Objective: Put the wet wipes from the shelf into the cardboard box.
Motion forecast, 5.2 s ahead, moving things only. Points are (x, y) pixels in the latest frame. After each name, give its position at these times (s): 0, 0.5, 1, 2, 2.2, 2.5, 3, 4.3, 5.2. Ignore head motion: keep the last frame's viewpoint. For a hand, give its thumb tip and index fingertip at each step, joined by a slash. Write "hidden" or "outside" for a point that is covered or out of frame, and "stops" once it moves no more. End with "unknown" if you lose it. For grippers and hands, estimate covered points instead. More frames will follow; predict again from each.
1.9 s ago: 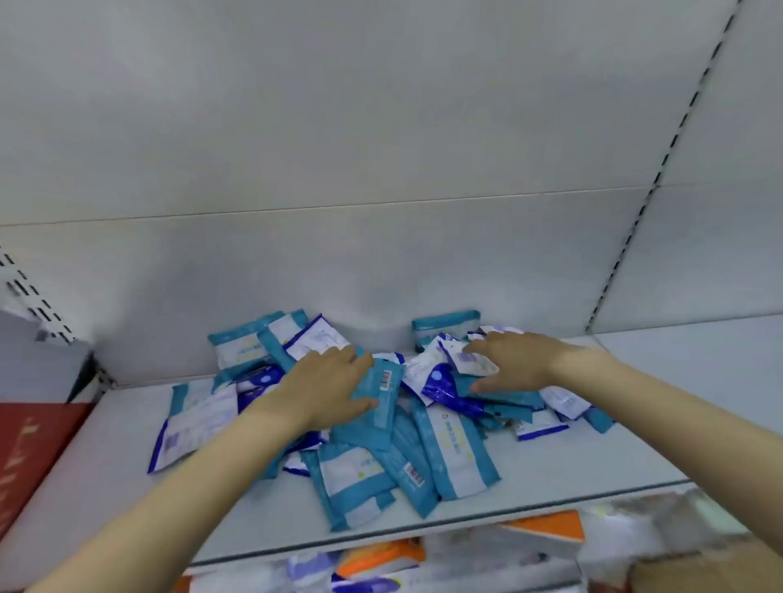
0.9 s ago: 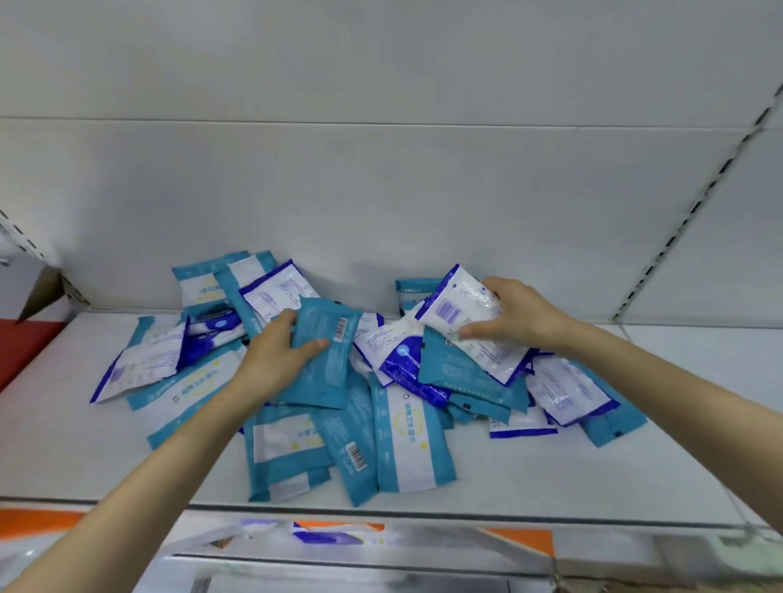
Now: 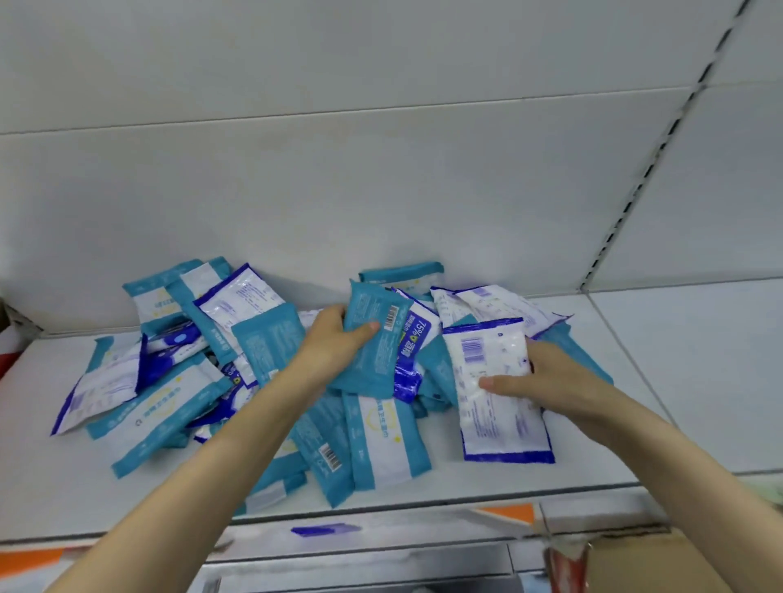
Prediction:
teal wet wipe packs: (373, 340) (427, 368) outside outside stops
white and teal wet wipe packs: (497, 391) outside outside outside stops
white and teal wet wipe packs: hidden hidden hidden hidden hidden (373, 333) (373, 333) (392, 421) (387, 544)
teal and white wet wipe packs: hidden hidden hidden hidden hidden (447, 370) (447, 370) (457, 325) (598, 587)
left hand: (378, 321)/(370, 316) (441, 369)/(438, 344) outside outside/(760, 581) outside outside (309, 572)/(283, 501) (387, 416)/(366, 395) (391, 530)/(369, 528)
right hand: (475, 378)/(475, 361) outside/(645, 578) outside outside outside outside (424, 475)/(436, 430) (450, 323)/(465, 314) (592, 551)/(577, 507)

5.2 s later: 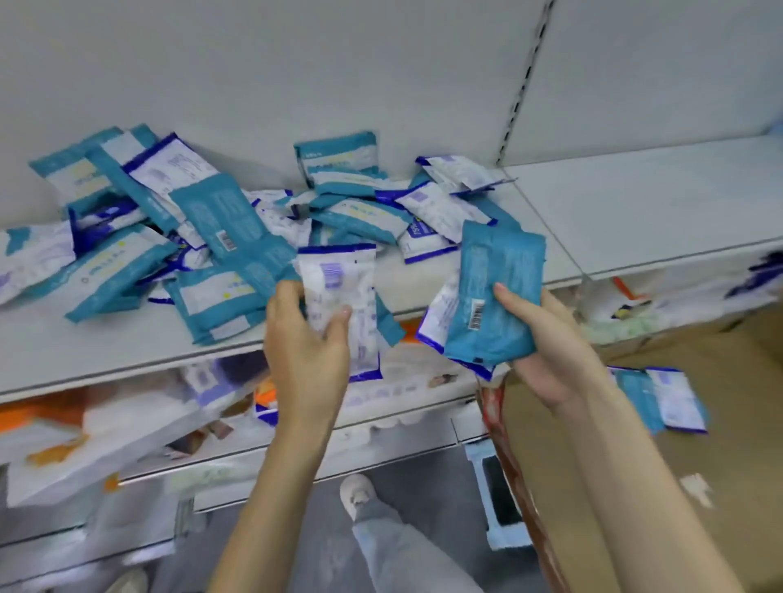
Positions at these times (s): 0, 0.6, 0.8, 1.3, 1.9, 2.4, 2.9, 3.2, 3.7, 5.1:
white and teal wet wipe packs: (340, 309) (631, 503) (686, 502) (683, 482) (676, 459) stops
teal and white wet wipe packs: (494, 295) (713, 513) (749, 530) (702, 483) (716, 453) (720, 462) stops
teal white-striped wet wipe packs: (218, 296) (218, 296) (218, 296) (218, 296) (218, 296) (218, 296) (218, 296) (218, 287) (206, 256) outside
teal wet wipe packs: (269, 263) (269, 263) (269, 263) (269, 263) (269, 263) (269, 263) (269, 263) (276, 273) (347, 183) (556, 590)
left hand: (343, 307)/(324, 300) (631, 495)/(617, 456) (692, 495)/(671, 475) (684, 485)/(664, 465) (683, 466)/(638, 444) (460, 463)/(442, 434) (187, 369)/(163, 342) (208, 290)/(183, 277) (200, 222)/(191, 232) (403, 531)/(370, 511)
right hand: (493, 289)/(484, 271) (759, 506)/(742, 493) outside (731, 471)/(723, 463) (716, 451)/(711, 435) (555, 424)/(548, 405) (353, 323)/(351, 305) (275, 276)/(298, 248) (351, 188)/(356, 176) (545, 541)/(537, 514)

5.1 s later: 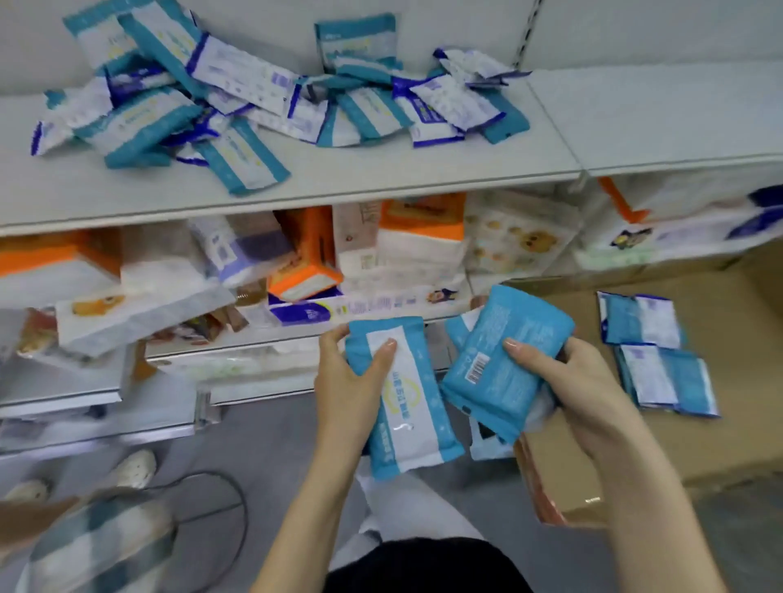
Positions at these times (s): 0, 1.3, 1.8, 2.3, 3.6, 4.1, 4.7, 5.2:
teal white-striped wet wipe packs: (401, 395) (675, 430) (686, 431) stops
teal wet wipe packs: (508, 361) (719, 432) (735, 427) stops
teal white-striped wet wipe packs: (141, 122) (141, 122) (141, 122) (141, 122) (141, 122) (157, 112) (51, 87) (59, 128)
teal white-striped wet wipe packs: (241, 155) (241, 155) (241, 155) (241, 155) (241, 155) (266, 58) (241, 80) (237, 81)
left hand: (391, 342)/(365, 327) (678, 414)/(667, 413) (685, 403)/(649, 397) (610, 381)/(582, 368) (89, 117)/(80, 111) (160, 124)/(113, 104) (61, 102)/(37, 93) (79, 133)/(58, 120)
right hand: (506, 345)/(505, 338) (739, 432)/(725, 417) (724, 402)/(720, 387) (637, 364)/(624, 337) (220, 143)/(247, 119) (260, 80)/(266, 67) (231, 93)/(253, 66) (237, 94)/(245, 74)

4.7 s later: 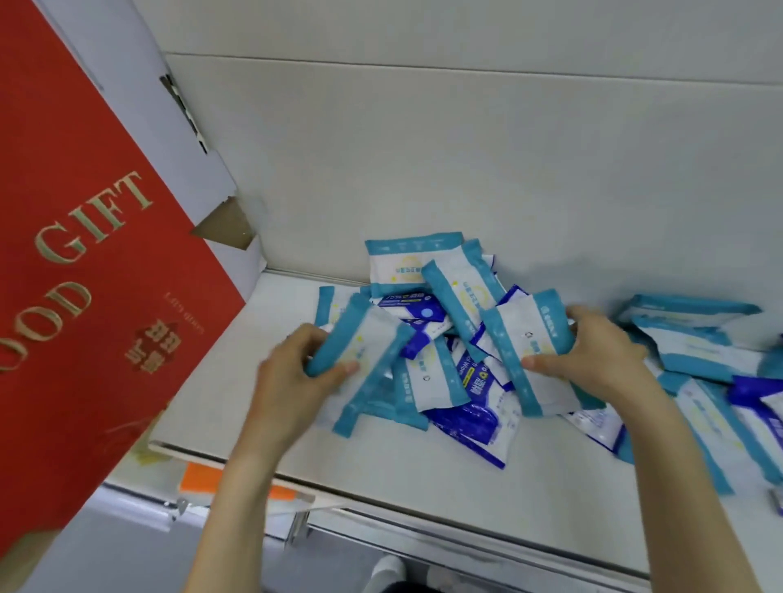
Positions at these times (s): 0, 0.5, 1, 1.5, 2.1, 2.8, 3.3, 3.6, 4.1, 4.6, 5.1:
teal white-striped wet wipe packs: (358, 361) (340, 375) outside outside outside outside outside outside outside stops
teal white-striped wet wipe packs: (538, 352) (557, 386) outside hidden hidden outside outside outside outside stops
left hand: (357, 365)/(340, 359) (348, 370)/(334, 350) outside/(540, 579) outside outside outside outside outside outside unknown
right hand: (520, 361)/(549, 327) (540, 386)/(560, 367) outside unknown

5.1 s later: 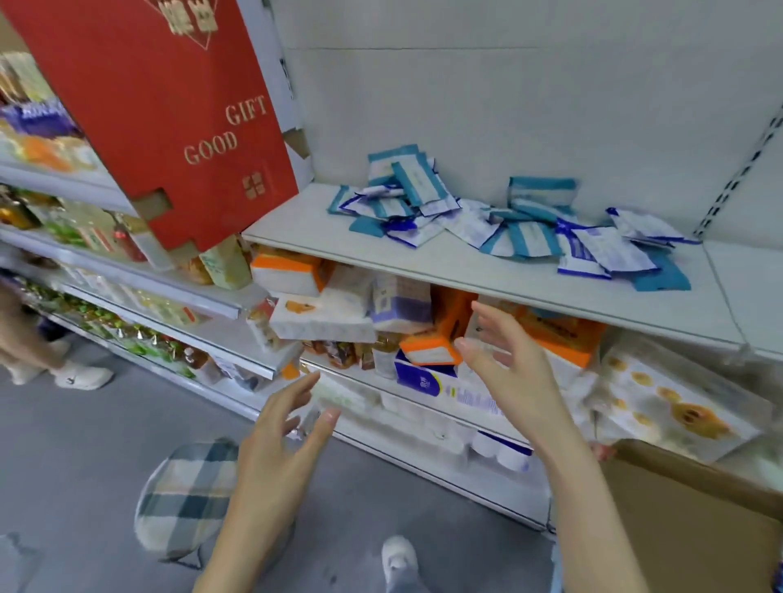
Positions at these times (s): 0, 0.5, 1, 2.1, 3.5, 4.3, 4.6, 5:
blue alcohol wipe packs: hidden (377, 195) (377, 195) (391, 204) (586, 532) outside outside outside
teal white-striped wet wipe packs: (420, 181) (420, 181) (414, 177) (452, 210) outside outside outside outside
left hand: (334, 408)/(326, 373) (330, 267)/(329, 254) (339, 189)/(339, 176) (392, 189)/(392, 194) (614, 505)/(617, 493) outside outside outside
right hand: (458, 340)/(470, 298) (419, 231)/(427, 216) (414, 184)/(432, 179) (441, 194)/(463, 201) outside outside outside outside

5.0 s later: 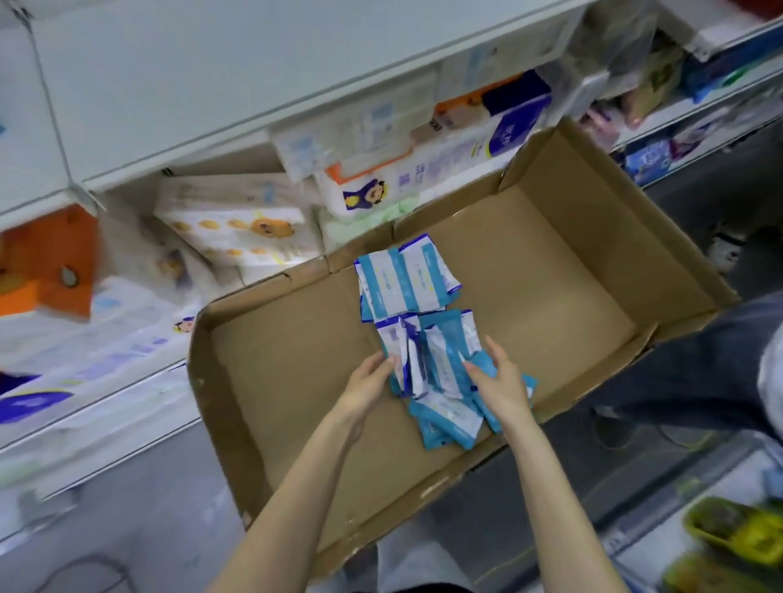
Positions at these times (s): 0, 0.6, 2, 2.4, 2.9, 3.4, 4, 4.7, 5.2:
blue alcohol wipe packs: (401, 355) (375, 365) stops
teal and blue wet wipe packs: hidden hidden outside outside outside outside outside (339, 397) (369, 377)
white and teal wet wipe packs: hidden hidden outside outside outside outside outside (425, 438) (450, 356)
left hand: (399, 356)/(393, 354) (173, 438)/(166, 394) outside outside outside outside outside (340, 398)/(336, 400) (374, 381)/(357, 385)
right hand: (467, 361)/(484, 336) (262, 410)/(292, 354) outside outside outside outside outside (422, 434)/(447, 422) (453, 351)/(462, 333)

